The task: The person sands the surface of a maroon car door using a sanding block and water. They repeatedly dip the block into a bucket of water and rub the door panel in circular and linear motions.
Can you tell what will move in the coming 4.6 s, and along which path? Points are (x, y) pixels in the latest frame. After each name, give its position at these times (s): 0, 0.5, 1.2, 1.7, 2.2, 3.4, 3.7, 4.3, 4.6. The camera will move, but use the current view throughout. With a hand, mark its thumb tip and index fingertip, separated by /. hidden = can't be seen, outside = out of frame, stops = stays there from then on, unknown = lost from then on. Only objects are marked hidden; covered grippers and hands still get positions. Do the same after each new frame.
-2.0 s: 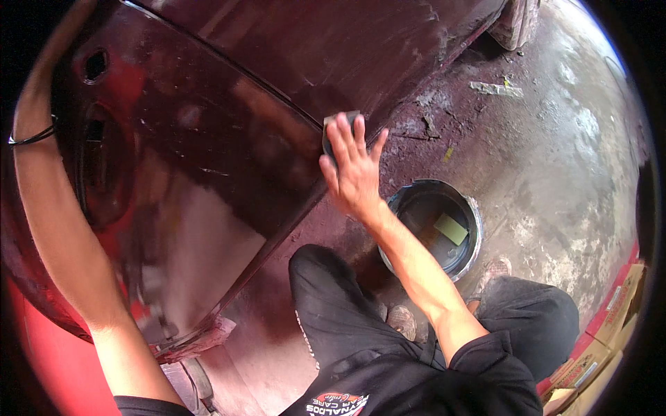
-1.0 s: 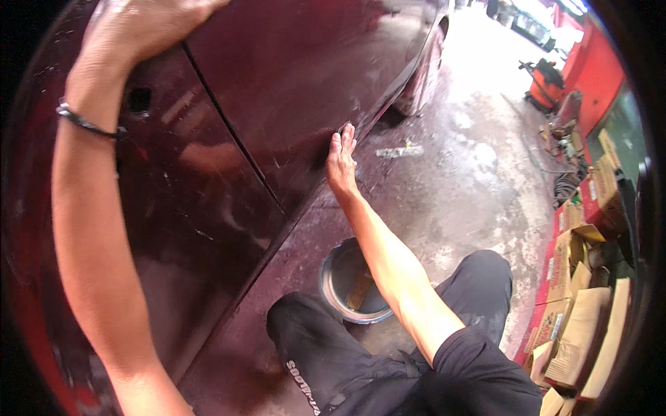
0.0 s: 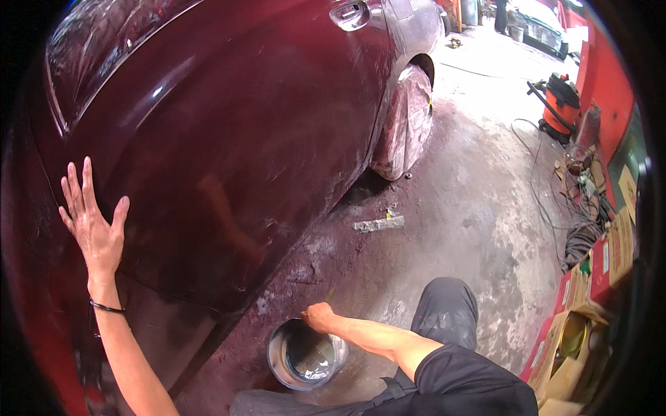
dark sanding block: hidden hidden hidden hidden hidden (399, 235) (390, 245) (215, 203) (234, 85)
round black water bucket: (307, 353) (348, 296) (383, 262) (404, 230) stops
left hand: (121, 191)/(91, 159) (109, 212)/(83, 172) (318, 237)/(306, 221) (398, 275)/(394, 271) (399, 286)/(394, 291) (387, 233)/(387, 234) (384, 245)/(382, 252) (216, 183)/(198, 212) (251, 76)/(216, 75)
right hand: (304, 316)/(313, 317) (358, 277)/(361, 274) (399, 243)/(401, 232) (396, 267)/(401, 264) (393, 286)/(388, 282) (389, 233)/(385, 238) (407, 251)/(403, 249) (263, 58)/(248, 46) (272, 54)/(250, 40)

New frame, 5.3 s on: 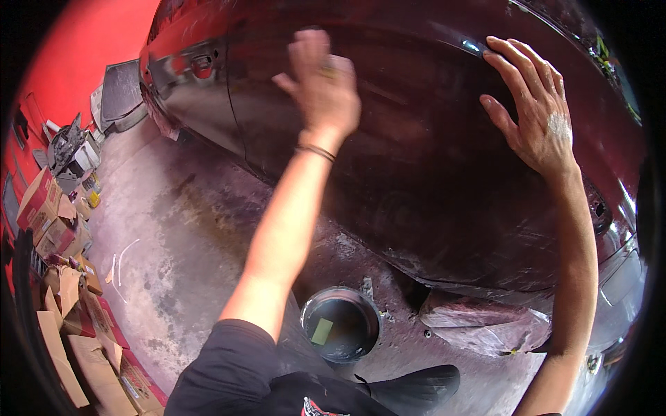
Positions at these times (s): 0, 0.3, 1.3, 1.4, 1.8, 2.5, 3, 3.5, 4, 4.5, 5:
dark sanding block: (323, 62) (434, 85) (385, 117) (347, 91) (338, 63) (244, 40) (238, 73) (251, 65) (307, 72) (313, 88) (306, 99)
left hand: (352, 68)/(327, 39) (445, 100)/(426, 52) (403, 136)/(385, 94) (364, 105)/(342, 70) (356, 69)/(326, 41) (250, 29)/(233, 36) (247, 61)/(231, 59) (256, 55)/(241, 54) (336, 68)/(306, 51) (341, 87)/(309, 70) (331, 96)/(301, 83)
right hand: (495, 89)/(493, 55) (492, 91)/(489, 57) (498, 96)/(493, 58) (509, 99)/(503, 61) (505, 98)/(496, 61) (507, 96)/(499, 60) (509, 96)/(502, 59) (508, 95)/(502, 56) (500, 90)/(495, 56) stops

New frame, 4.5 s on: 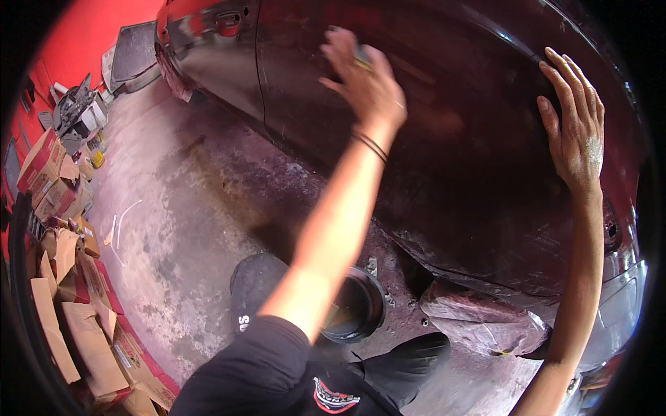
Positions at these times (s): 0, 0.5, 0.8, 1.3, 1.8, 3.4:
dark sanding block: (357, 55) (347, 65) (375, 89) (321, 55) (296, 15) (279, 22)
left hand: (388, 58)/(354, 36) (375, 67)/(343, 49) (391, 94)/(364, 66) (334, 52)/(306, 39) (308, 12)/(285, 3) (292, 12)/(270, 12)
right hand: (544, 97)/(545, 63) (549, 99)/(548, 65) (549, 101)/(548, 66) (560, 104)/(557, 70) unknown

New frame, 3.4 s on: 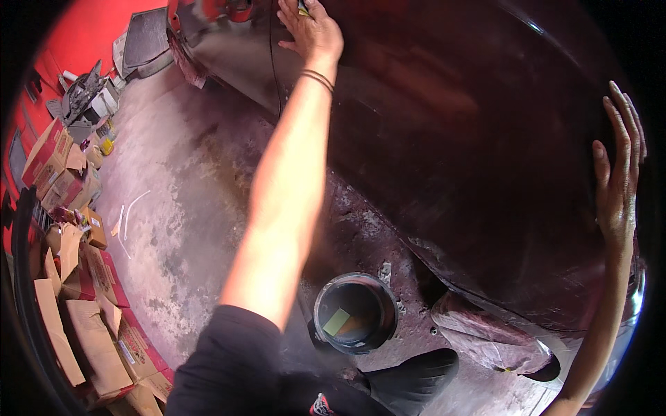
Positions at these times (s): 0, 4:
dark sanding block: (302, 8) (299, 121)
left hand: outside (302, 112)/(292, 114)

